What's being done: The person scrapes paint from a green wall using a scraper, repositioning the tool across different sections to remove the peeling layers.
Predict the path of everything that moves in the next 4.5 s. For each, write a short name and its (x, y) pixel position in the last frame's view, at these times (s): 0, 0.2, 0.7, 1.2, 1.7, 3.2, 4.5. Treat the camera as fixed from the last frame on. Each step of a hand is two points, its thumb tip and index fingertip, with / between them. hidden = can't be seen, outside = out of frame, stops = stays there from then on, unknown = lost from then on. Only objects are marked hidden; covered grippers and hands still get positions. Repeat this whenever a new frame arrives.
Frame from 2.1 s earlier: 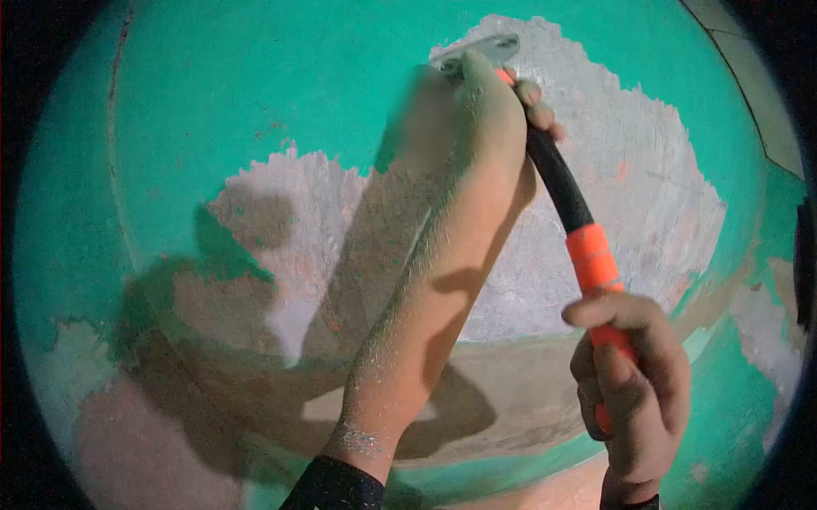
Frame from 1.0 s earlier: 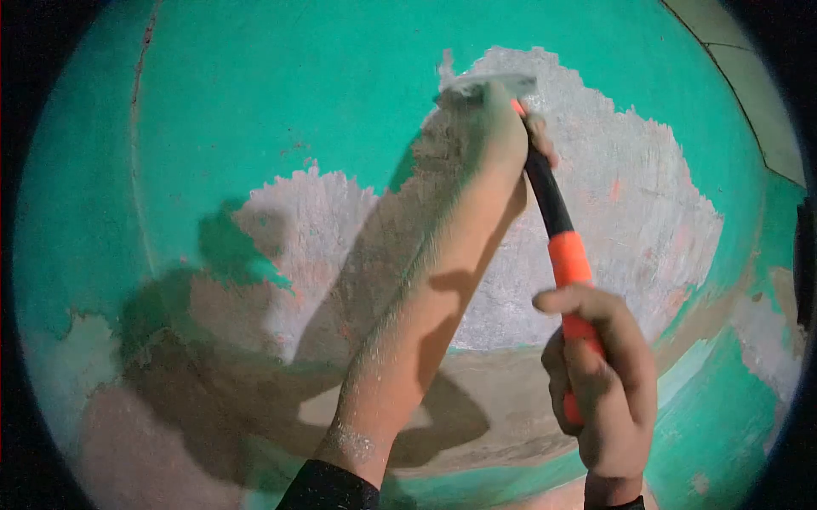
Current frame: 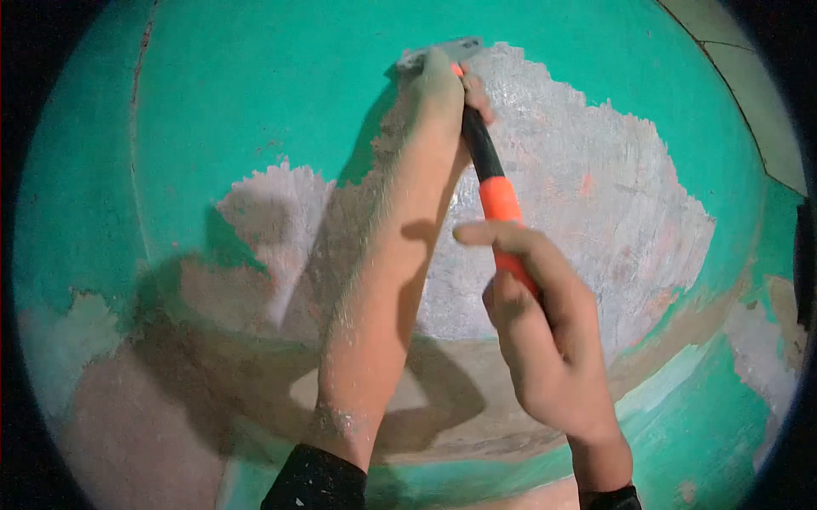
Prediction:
paint scraper with orange and black handle: (484, 156) (501, 184) (498, 181) (509, 177) (517, 171) (499, 165) (425, 329)
right hand: (509, 288)/(476, 241) (527, 314)/(486, 267) (541, 320)/(495, 261) (547, 303)/(504, 247) (551, 304)/(510, 247) (548, 305)/(502, 253) (437, 416)/(452, 378)

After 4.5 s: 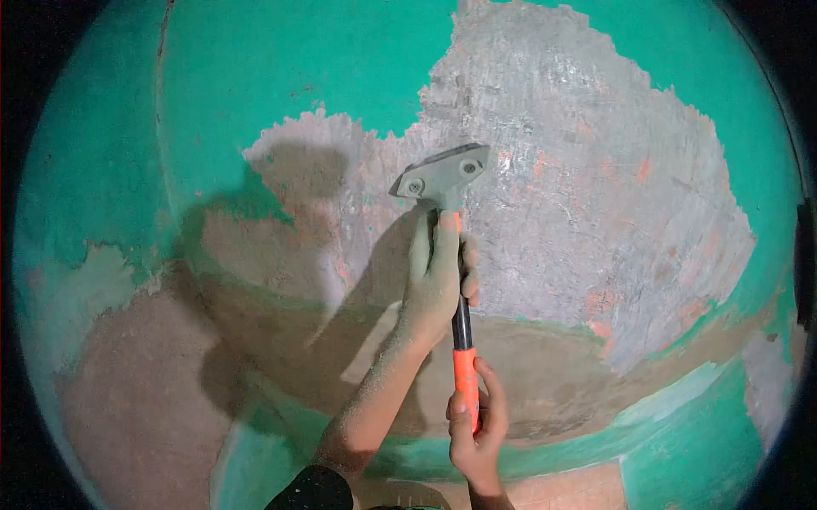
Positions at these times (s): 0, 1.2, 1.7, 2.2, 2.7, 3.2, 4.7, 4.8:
paint scraper with orange and black handle: (461, 303) (455, 283) (457, 276) (449, 258) (455, 272) (460, 258) (433, 263) (432, 265)
left hand: (451, 215)/(466, 225) (443, 170)/(470, 196) (445, 158)/(472, 188) (423, 123)/(464, 151) (437, 127)/(469, 160) (442, 115)/(469, 144) (443, 125)/(470, 165) (439, 125)/(469, 165)
right hand: (459, 401)/(481, 361) (459, 401)/(462, 375) (454, 406)/(468, 371) (453, 400)/(461, 360) (456, 404)/(464, 359) (461, 400)/(468, 357) (402, 391)/(445, 343) (403, 394)/(443, 344)

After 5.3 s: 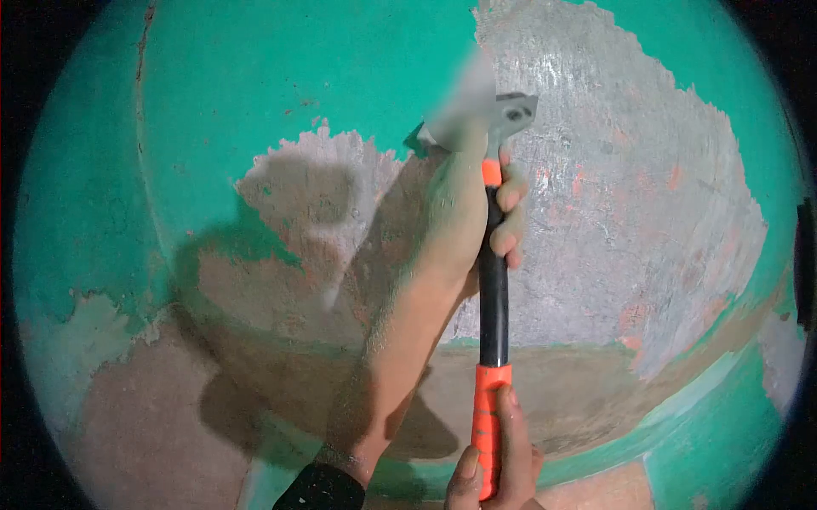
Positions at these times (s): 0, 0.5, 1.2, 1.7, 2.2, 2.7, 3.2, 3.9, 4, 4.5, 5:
paint scraper with orange and black handle: (494, 306) (516, 297) (545, 292) (540, 278) (547, 262) (557, 255) (565, 262) (562, 255) (558, 266) (566, 253) (556, 252)
left hand: (467, 118)/(507, 164) (475, 95)/(512, 135) (482, 98)/(525, 137) (480, 88)/(519, 124) (473, 63)/(520, 103) (476, 57)/(526, 92) (509, 68)/(539, 100) (510, 69)/(542, 104) (512, 85)/(542, 122) (505, 67)/(537, 102) (512, 77)/(546, 116)
right hand: (477, 463)/(520, 394) (506, 471)/(543, 389) (554, 487)/(577, 391) (535, 476)/(591, 383) (557, 474)/(590, 368) (574, 472)/(597, 362) (576, 466)/(607, 366) (565, 436)/(602, 346) (556, 438)/(591, 356) (575, 449)/(606, 355) (552, 414)/(592, 346)

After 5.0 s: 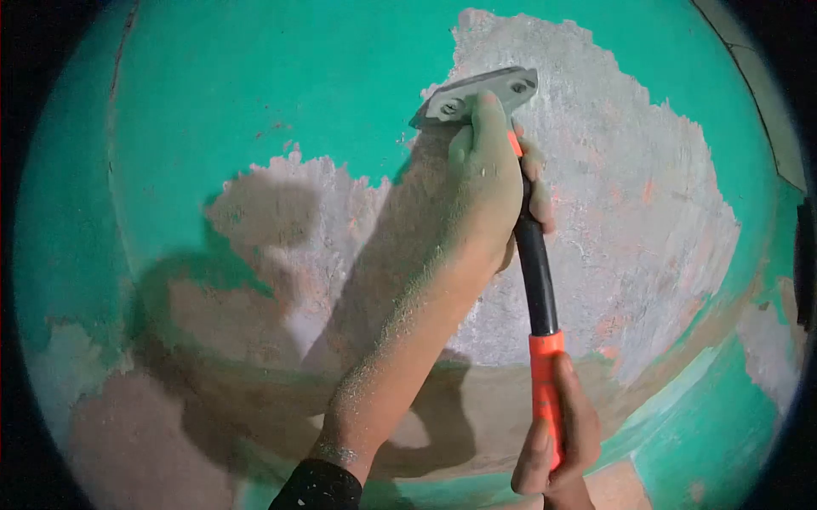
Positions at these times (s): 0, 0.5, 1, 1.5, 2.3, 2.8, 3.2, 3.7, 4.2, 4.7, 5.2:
paint scraper with orange and black handle: (536, 279) (535, 273) (548, 264) (556, 277) (542, 264) (564, 271) (563, 257) (585, 240) (585, 251) (587, 260) (588, 270)
left hand: (492, 102)/(524, 141) (498, 96)/(527, 138) (495, 79)/(526, 117) (487, 84)/(520, 119) (475, 64)/(508, 100) (494, 76)/(527, 115) (512, 69)/(534, 109) (520, 71)/(530, 88) (510, 73)/(534, 100) (512, 77)/(533, 103) (512, 87)/(533, 115)
right hand: (539, 434)/(574, 366) (537, 411)/(564, 351) (556, 440)/(571, 366) (573, 466)/(598, 381) (555, 490)/(584, 369) (578, 483)/(603, 378) (579, 434)/(600, 350) (631, 447)/(647, 344) (622, 441)/(635, 352) (627, 456)/(643, 368) (620, 460)/(639, 381)

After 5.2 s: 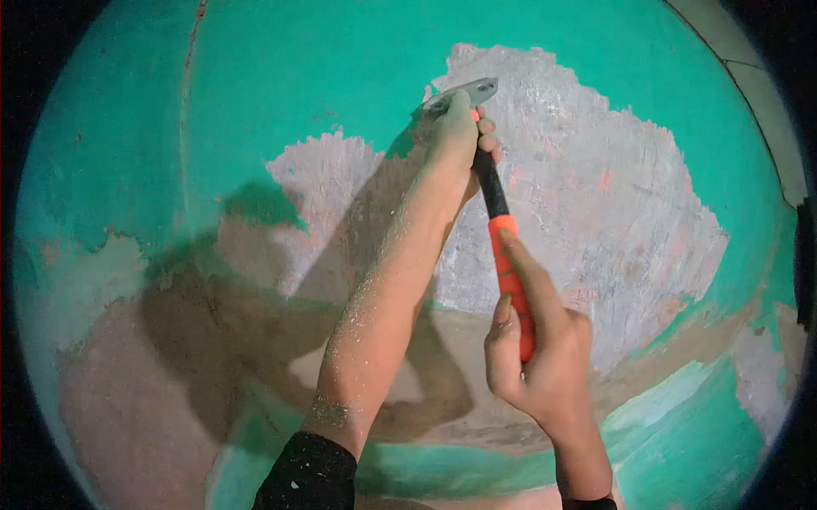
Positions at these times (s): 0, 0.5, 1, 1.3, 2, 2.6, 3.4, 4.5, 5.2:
paint scraper with orange and black handle: (493, 194) (495, 174) (498, 153) (499, 134) (496, 152) (492, 167) (499, 103) (442, 284) (430, 270)
left hand: (468, 99)/(481, 116) (465, 83)/(480, 101) (473, 64)/(486, 80) (464, 53)/(481, 68) (465, 70)/(477, 84) (465, 76)/(476, 92) (472, 29)/(485, 45) (416, 192)/(449, 212) (411, 173)/(441, 194)
right hand: (518, 314)/(513, 243) (528, 287)/(521, 222) (529, 266)/(522, 204) (535, 249)/(523, 183) (536, 277)/(525, 207) (525, 274)/(515, 208) (535, 205)/(525, 145) (445, 384)/(462, 346) (429, 368)/(438, 336)

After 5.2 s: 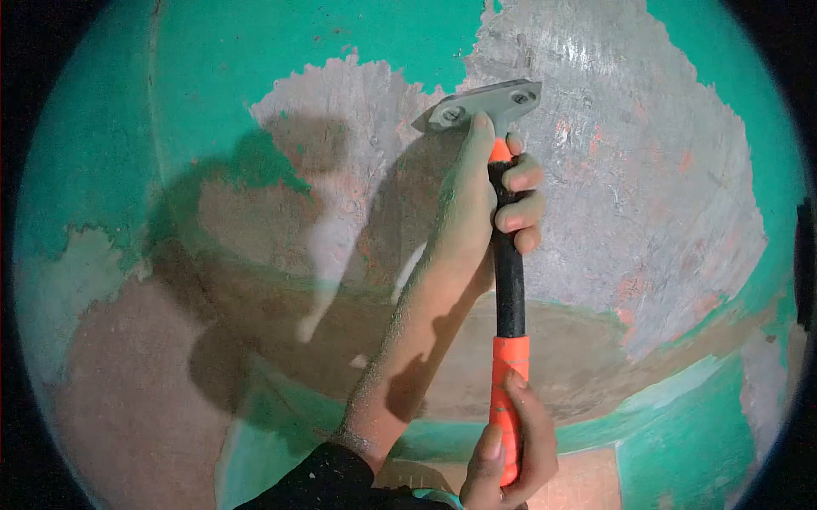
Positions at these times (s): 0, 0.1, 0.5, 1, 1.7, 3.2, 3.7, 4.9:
paint scraper with orange and black handle: (509, 283) (502, 287) (494, 277) (495, 286) (500, 271) (507, 284) (525, 252) (532, 274)
left hand: (473, 114)/(518, 152) (473, 123)/(515, 157) (460, 112)/(507, 146) (465, 127)/(507, 163) (469, 109)/(508, 148) (470, 121)/(512, 162) (472, 81)/(521, 122) (487, 106)/(531, 144)
right hand: (499, 436)/(511, 382) (496, 433)/(502, 383) (489, 455)/(482, 396) (490, 447)/(486, 398) (496, 418)/(522, 355) (513, 434)/(534, 368) (535, 422)/(561, 342) (534, 444)/(559, 369)

